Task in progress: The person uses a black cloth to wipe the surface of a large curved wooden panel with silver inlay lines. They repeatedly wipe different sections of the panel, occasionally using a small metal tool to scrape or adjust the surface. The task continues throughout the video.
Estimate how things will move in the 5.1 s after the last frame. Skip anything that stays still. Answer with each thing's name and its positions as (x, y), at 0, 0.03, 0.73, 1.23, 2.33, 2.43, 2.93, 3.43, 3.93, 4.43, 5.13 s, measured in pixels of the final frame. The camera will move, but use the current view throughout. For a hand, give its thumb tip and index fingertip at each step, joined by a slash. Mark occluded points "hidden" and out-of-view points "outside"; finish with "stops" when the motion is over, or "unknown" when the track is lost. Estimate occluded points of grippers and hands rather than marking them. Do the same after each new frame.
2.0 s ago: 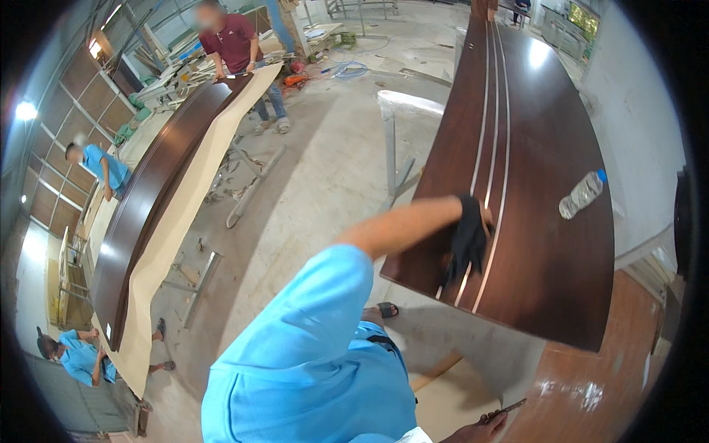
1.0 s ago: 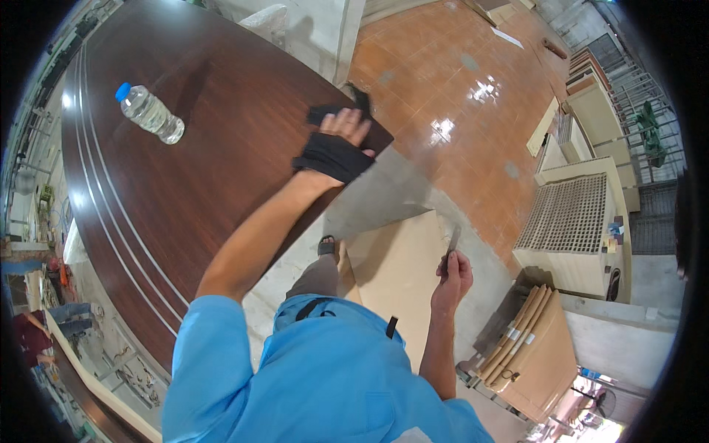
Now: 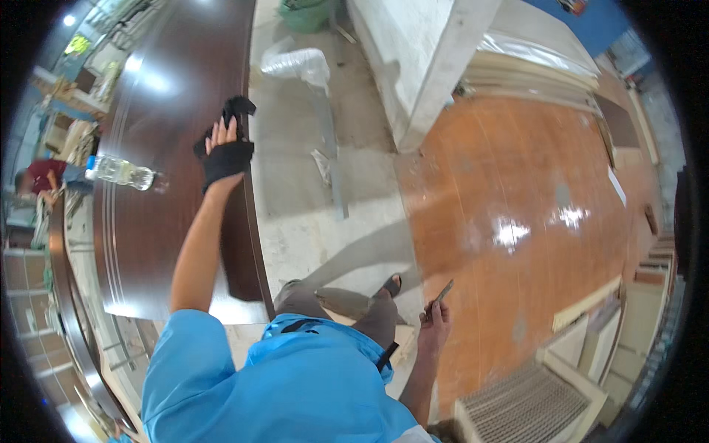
black cloth: (228, 135) (229, 135) (233, 54) (243, 31) (219, 26) (229, 4) outside outside stops
small flat metal blade: (441, 296) (445, 291) (407, 85) (291, 5) outside outside outside outside outside stops
left hand: (245, 141)/(233, 116) (242, 144)/(231, 120) (246, 56)/(235, 46) (258, 33)/(244, 24) (238, 25)/(215, 26) (249, 3)/(229, 2) outside outside stops
right hand: (437, 308)/(438, 305) (441, 302)/(441, 299) (408, 95)/(407, 93) (295, 6)/(295, 8) outside outside outside outside outside stops

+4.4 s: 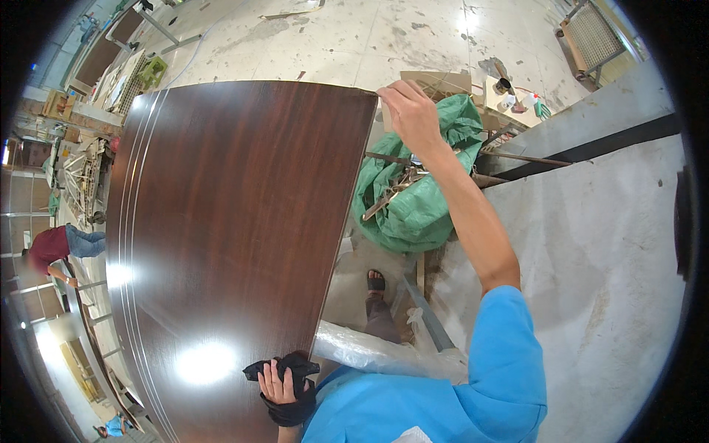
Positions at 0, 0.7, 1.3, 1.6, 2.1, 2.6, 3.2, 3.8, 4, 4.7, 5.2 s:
small flat metal blade: (368, 92) (372, 93) (369, 115) (368, 112) (371, 86) (364, 122) (371, 100) (355, 109) (376, 82) (369, 92) (362, 122)
left hand: (303, 380)/(286, 367) (302, 379)/(286, 367) (303, 379)/(287, 367) (303, 378)/(288, 367) (302, 379)/(287, 366) (303, 378)/(286, 366) (299, 378)/(282, 365) (300, 376)/(284, 363) (301, 376)/(285, 364) (302, 375)/(286, 362) (304, 411)/(305, 398)
right hand: (391, 106)/(385, 99) (396, 114)/(387, 103) (391, 117)/(380, 110) (389, 113)/(378, 105) (390, 102)/(385, 95) (382, 120)/(373, 114) (380, 118)/(379, 112) (379, 110)/(371, 104) (389, 90)/(386, 86) (387, 105)/(378, 99) (383, 135)/(373, 125)

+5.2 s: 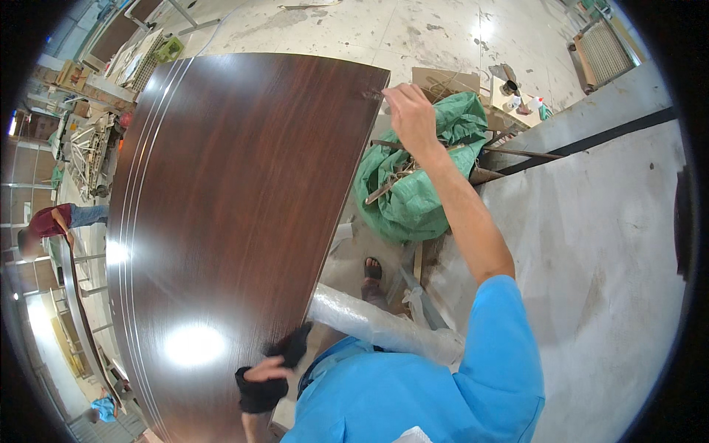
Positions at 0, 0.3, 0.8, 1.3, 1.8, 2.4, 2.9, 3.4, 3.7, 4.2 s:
black cloth: (282, 354) (282, 421) (278, 430) (276, 438) (264, 436) (282, 338) stops
small flat metal blade: (374, 95) (368, 120) (366, 116) (351, 155) (339, 186) (332, 200) (323, 227) (356, 144) (361, 138) (341, 175)
left hand: (292, 384)/(295, 370) outside/(298, 441) outside/(289, 442) outside (271, 437)/(270, 423) (303, 332)/(287, 317) (303, 332)/(287, 316) (299, 332)/(284, 316) (300, 332)/(285, 316) (302, 335)/(292, 321)
right hand: (392, 108)/(384, 98) (391, 135)/(379, 124) (384, 137)/(374, 126) (375, 165)/(363, 155) (366, 194)/(353, 187) (363, 205)/(347, 196) (355, 229)/(342, 221) (371, 159)/(366, 151) (376, 159)/(370, 149) (364, 191)/(354, 179)

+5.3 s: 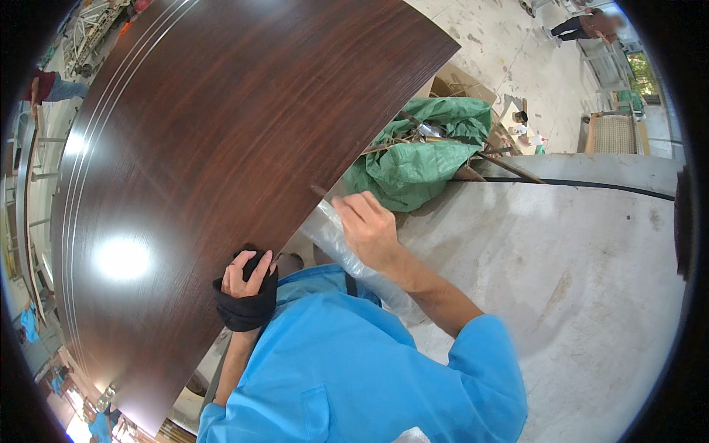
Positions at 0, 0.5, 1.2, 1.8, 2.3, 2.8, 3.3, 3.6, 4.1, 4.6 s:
black cloth: (250, 271) (250, 269) (248, 271) (245, 273) (244, 273) (242, 273) (239, 278) (242, 276) (316, 167) (434, 86)
small flat metal blade: (322, 194) (330, 172) (389, 116) (407, 98) (374, 116) (405, 82) (433, 54) (437, 46) (453, 77) (484, 131)
left hand: (270, 268)/(269, 254) (269, 267)/(267, 254) (265, 268)/(265, 255) (261, 270)/(260, 255) (258, 270)/(260, 257) (253, 273)/(253, 258) (253, 275)/(250, 260) (254, 275)/(253, 261) (338, 181)/(350, 139) (444, 115)/(437, 110)
right hand: (344, 214)/(335, 204) (351, 200)/(343, 183) (395, 131)/(395, 126) (402, 121)/(405, 118) (385, 124)/(389, 119) (423, 86)/(426, 82) (446, 60)/(447, 58) (444, 58)/(445, 55) (449, 86)/(450, 85) (482, 132)/(482, 130)

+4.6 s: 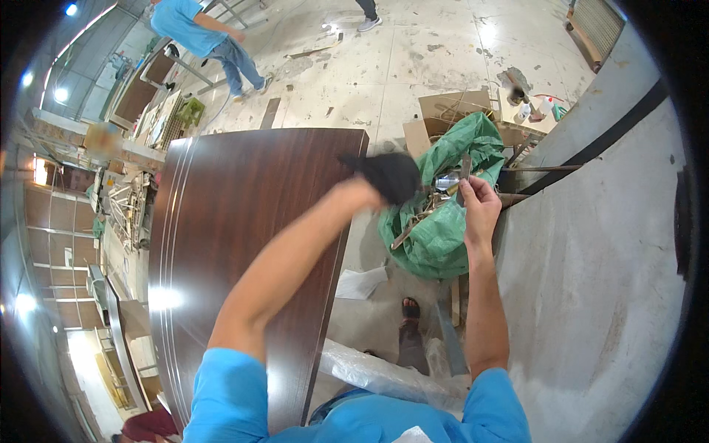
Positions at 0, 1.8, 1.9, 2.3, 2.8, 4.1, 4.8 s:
black cloth: (384, 175) (298, 429) (299, 428) (301, 428) outside outside outside
small flat metal blade: (464, 177) (327, 330) (324, 342) (316, 355) (319, 371) (312, 395) (309, 381)
left hand: (410, 197)/(404, 195) (317, 429)/(306, 417) (319, 428)/(307, 417) (324, 428)/(305, 419) outside outside (276, 439)/(272, 435)
right hand: (462, 180)/(462, 176) (341, 325)/(333, 321) (339, 338)/(331, 336) (334, 359)/(325, 358) (338, 373)/(333, 373) (324, 398)/(320, 397) (318, 387)/(313, 385)

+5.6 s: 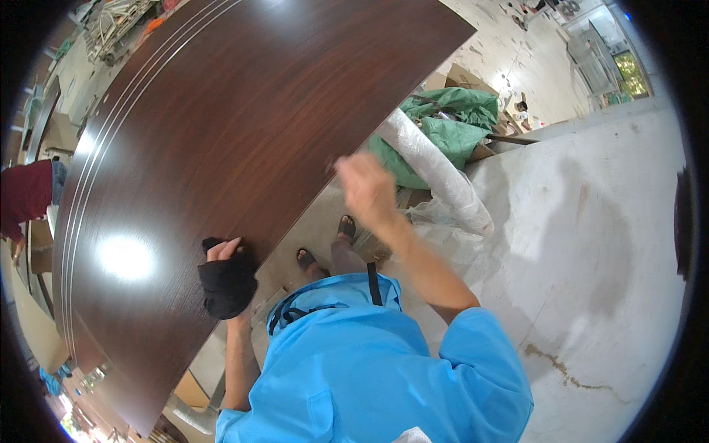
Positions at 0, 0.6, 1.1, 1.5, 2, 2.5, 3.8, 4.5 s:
black cloth: (225, 266) (258, 230) (255, 236) (253, 238) (252, 241) (254, 241) (258, 234) (257, 232)
small flat metal blade: (331, 166) (413, 90) (421, 80) (415, 85) (428, 73) (417, 95) (400, 107) (317, 185)
left hand: (242, 251)/(237, 241) (286, 231)/(279, 210) (279, 236)/(275, 215) (277, 239)/(273, 219) (274, 244)/(270, 223) (282, 245)/(276, 226) (288, 235)/(282, 214) (283, 235)/(281, 213)
right hand: (357, 161)/(351, 155) (410, 107)/(411, 101) (421, 96)/(422, 92) (422, 96)/(419, 90) (435, 86)/(432, 82) (428, 94)/(429, 90) (397, 117)/(399, 107) (342, 191)/(337, 181)

